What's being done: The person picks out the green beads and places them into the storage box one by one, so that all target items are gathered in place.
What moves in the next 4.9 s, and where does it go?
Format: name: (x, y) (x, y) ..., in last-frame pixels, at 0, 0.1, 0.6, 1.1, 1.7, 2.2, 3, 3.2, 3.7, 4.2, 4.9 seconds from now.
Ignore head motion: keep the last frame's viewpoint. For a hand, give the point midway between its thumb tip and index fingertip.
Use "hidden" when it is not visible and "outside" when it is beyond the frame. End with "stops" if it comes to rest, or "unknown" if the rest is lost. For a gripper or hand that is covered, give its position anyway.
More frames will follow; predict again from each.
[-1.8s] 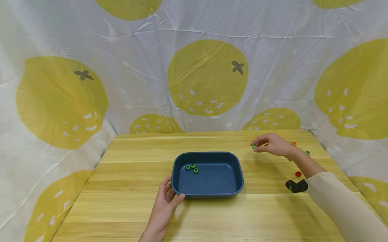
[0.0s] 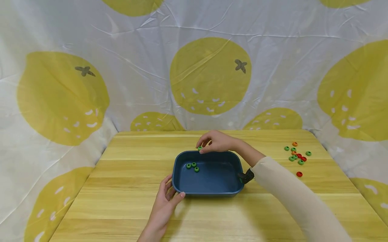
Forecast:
green bead: (200, 149) (197, 150) (190, 155) (207, 160) (229, 167) stops
right hand: (194, 151) (191, 152) (184, 155) (195, 151) (224, 145) (248, 141) (274, 138) (279, 138) (295, 143) (305, 150) (305, 154)

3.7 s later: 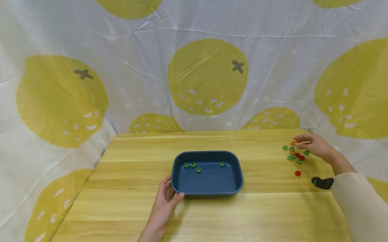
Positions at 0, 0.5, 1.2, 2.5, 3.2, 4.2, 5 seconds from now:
green bead: (307, 153) (307, 153) (306, 153) (302, 143) (285, 143) (259, 143) (235, 143)
right hand: (292, 142) (303, 149) (303, 153) (297, 144) (280, 143) (254, 145) (232, 146)

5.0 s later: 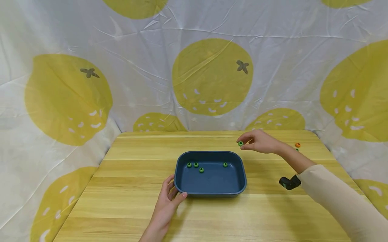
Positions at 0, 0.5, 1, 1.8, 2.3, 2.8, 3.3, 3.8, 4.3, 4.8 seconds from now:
green bead: (241, 143) (228, 143) (215, 143) (222, 164) stops
right hand: (235, 146) (223, 146) (210, 146) (201, 148) (213, 146) (234, 141) (253, 137) (270, 138) (286, 144) (299, 155)

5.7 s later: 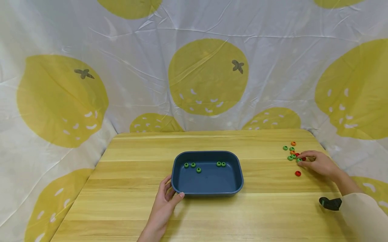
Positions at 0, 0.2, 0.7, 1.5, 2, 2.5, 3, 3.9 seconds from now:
green bead: (299, 159) (299, 158) (300, 154) (277, 148) (263, 144) (249, 143) (236, 143) (221, 144)
right hand: (294, 161) (295, 159) (294, 154) (273, 149) (258, 145) (244, 145) (231, 144) (216, 146)

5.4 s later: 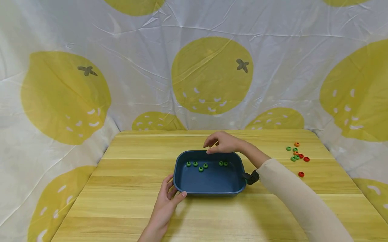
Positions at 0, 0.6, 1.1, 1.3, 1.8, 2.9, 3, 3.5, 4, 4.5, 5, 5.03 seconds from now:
green bead: (296, 157) (296, 157) (296, 157) (296, 157) (296, 157) (296, 157) (296, 157) (297, 157) (297, 155) (295, 149) (283, 147) (282, 147)
right hand: (201, 150) (219, 147) (235, 143) (243, 142) (259, 141) (294, 153) (294, 155) (292, 157) (292, 155) (290, 150) (278, 148) (277, 148)

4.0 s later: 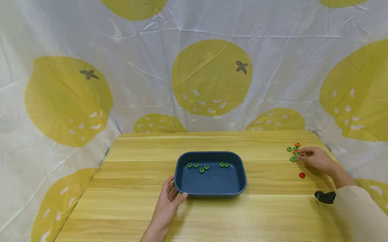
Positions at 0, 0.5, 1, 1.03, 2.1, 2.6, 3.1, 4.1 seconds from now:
green bead: (297, 155) (295, 150) (283, 148) (282, 148) (252, 145) (239, 145) (224, 146) (223, 171)
right hand: (293, 155) (291, 150) (278, 148) (277, 148) (249, 146) (236, 147) (221, 148) (207, 150)

